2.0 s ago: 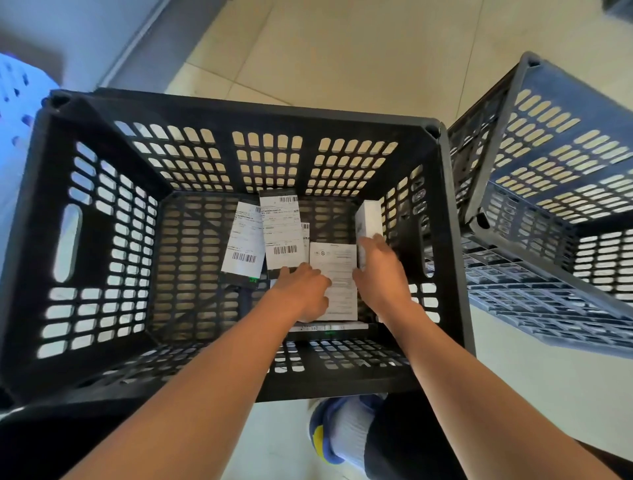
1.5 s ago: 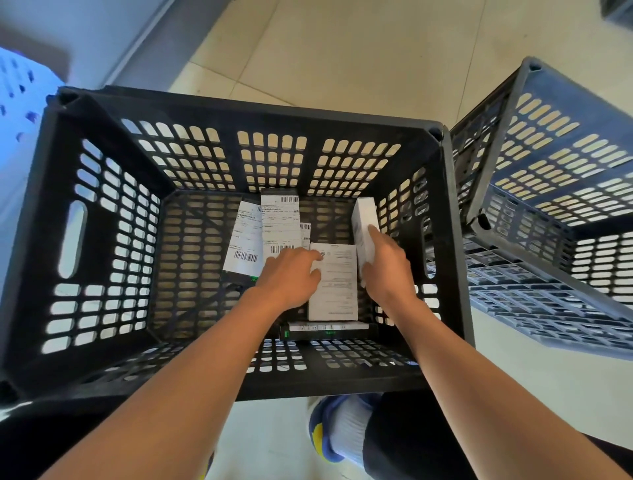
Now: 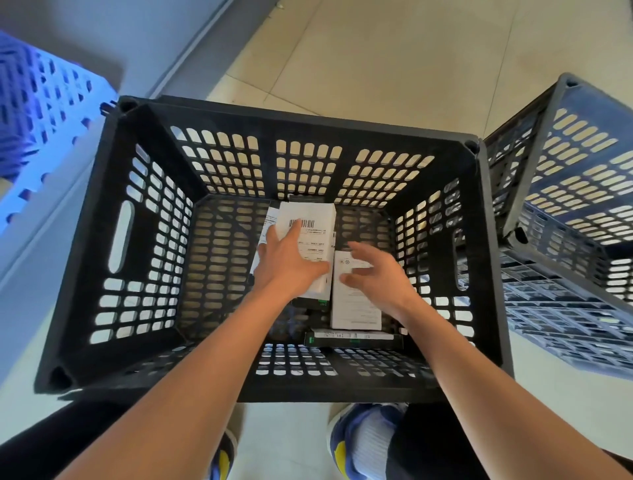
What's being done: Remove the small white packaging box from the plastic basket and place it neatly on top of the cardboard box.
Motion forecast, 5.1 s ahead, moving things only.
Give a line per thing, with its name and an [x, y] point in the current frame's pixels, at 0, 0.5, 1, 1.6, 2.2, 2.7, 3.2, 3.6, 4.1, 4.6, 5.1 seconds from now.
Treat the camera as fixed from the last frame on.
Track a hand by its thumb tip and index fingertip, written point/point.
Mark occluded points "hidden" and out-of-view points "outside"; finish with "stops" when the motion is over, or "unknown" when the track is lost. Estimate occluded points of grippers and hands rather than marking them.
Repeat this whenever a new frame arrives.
white labeled packaging box: [307, 243] [297, 250] [297, 250] [293, 245] [293, 258] [295, 255] [290, 249] [287, 248] [248, 248] hidden hidden
white labeled packaging box: [356, 292] [356, 292] [357, 293] [364, 238] [370, 261] [357, 269] [356, 267] [361, 260] [353, 243] [249, 334] hidden
left hand: [328, 263]/[294, 217] [314, 281]/[293, 231] [314, 281]/[294, 232] [311, 276]/[289, 228] [310, 288]/[289, 240] [311, 285]/[291, 237] [302, 284]/[287, 234] [298, 283]/[283, 234] [277, 282]/[245, 215] [87, 352]/outside unknown
right hand: [342, 275]/[349, 239] [348, 281]/[346, 246] [331, 267]/[351, 248] [352, 236]/[367, 213] [354, 296]/[363, 252] [343, 301]/[357, 261] [332, 290]/[350, 249] [335, 285]/[354, 241] [320, 275]/[344, 221] [203, 336]/[262, 166] unknown

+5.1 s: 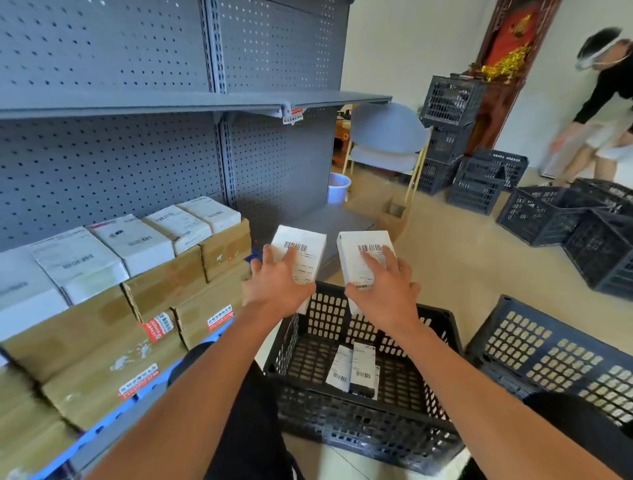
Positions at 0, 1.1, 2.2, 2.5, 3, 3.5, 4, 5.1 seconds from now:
white labeled packaging box: [296, 261] outside outside outside outside outside stops
white labeled packaging box: [366, 265] [81, 304] outside outside outside outside outside outside
left hand: [316, 283]/[292, 243] outside outside outside outside outside outside outside
right hand: [349, 285]/[365, 250] [60, 340]/[71, 285] outside outside outside outside outside outside

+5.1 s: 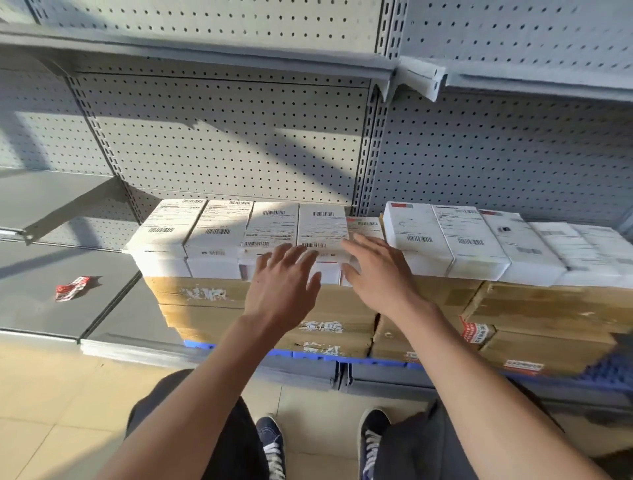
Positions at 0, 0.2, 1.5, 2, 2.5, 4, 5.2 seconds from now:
left hand: [319, 271]/[315, 248] [351, 280]/[346, 253] outside outside outside outside outside
right hand: [344, 260]/[341, 232] [378, 280]/[375, 253] outside outside outside outside outside

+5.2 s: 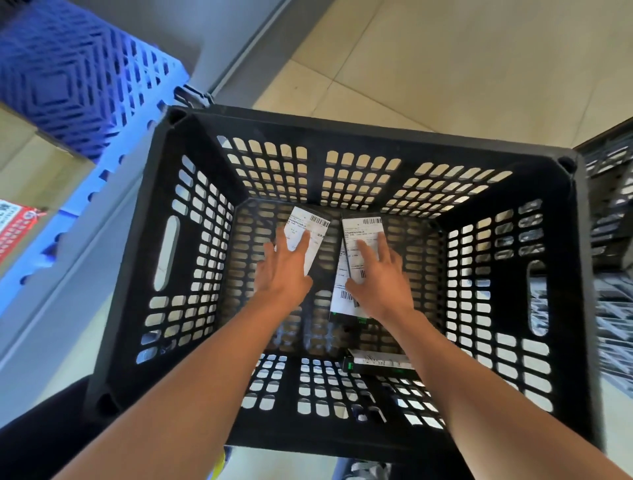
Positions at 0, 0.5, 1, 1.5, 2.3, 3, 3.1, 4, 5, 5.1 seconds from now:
slim black box with white label: [302, 242] [217, 220] hidden hidden hidden hidden hidden hidden hidden hidden
slim black box with white label: [365, 249] [333, 228] hidden hidden hidden hidden hidden hidden hidden hidden
left hand: [306, 278]/[304, 230] [251, 272]/[216, 201] unknown
right hand: [349, 281]/[362, 239] [307, 279]/[324, 213] unknown

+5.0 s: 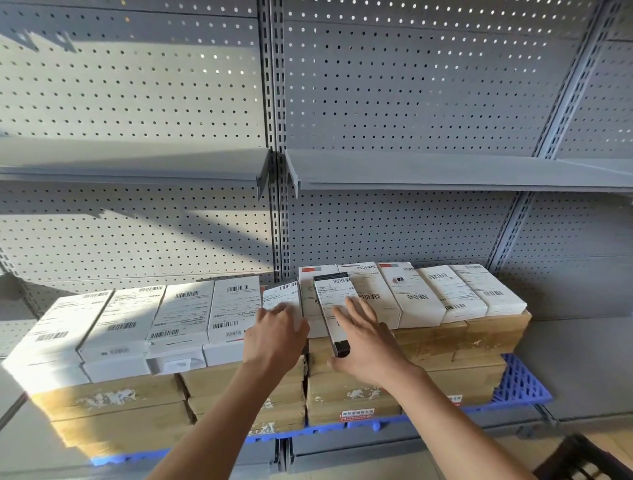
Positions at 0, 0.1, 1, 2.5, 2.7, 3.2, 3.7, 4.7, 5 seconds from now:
slim black box with white label: [283, 309] [283, 310] [284, 322] [282, 307] stops
slim black box with white label: [337, 308] [337, 308] [338, 308] [325, 294] stops
left hand: [300, 318]/[293, 321] [303, 317]/[293, 322] [315, 354]/[302, 335] [299, 334]/[298, 320] [297, 339]/[296, 322] [293, 340]/[295, 322] [295, 338]/[296, 319] [344, 389]/[341, 355] [417, 408]/[416, 370]
right hand: [328, 359]/[335, 298] [327, 356]/[335, 298] [329, 357]/[333, 298] [312, 330]/[317, 297] [308, 323]/[312, 291] [306, 325]/[311, 298] [310, 323]/[312, 297] [394, 387]/[389, 358] [489, 419]/[485, 391]

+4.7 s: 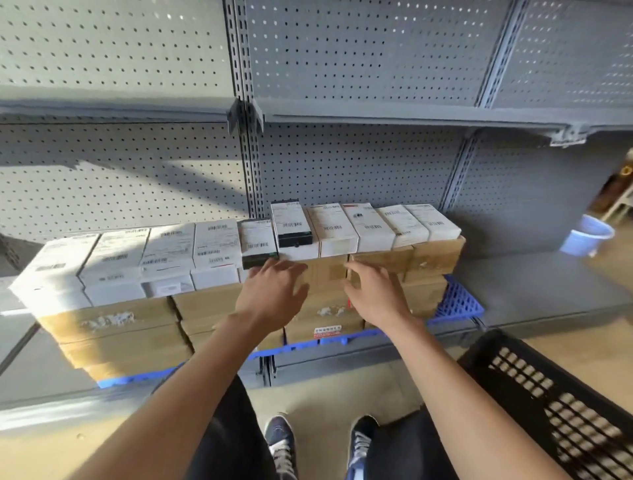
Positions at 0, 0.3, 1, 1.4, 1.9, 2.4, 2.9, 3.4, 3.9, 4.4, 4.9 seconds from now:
slim black box with white label: hidden hidden outside outside outside outside outside outside outside [516, 466] [516, 465]
left hand: [308, 280]/[306, 259] [361, 283]/[362, 261] [552, 366]/[546, 347] [607, 439]/[599, 419] outside/[539, 479] outside outside outside outside outside outside
right hand: [347, 279]/[344, 262] [413, 290]/[414, 276] [604, 394]/[600, 378] outside outside outside outside outside outside outside outside

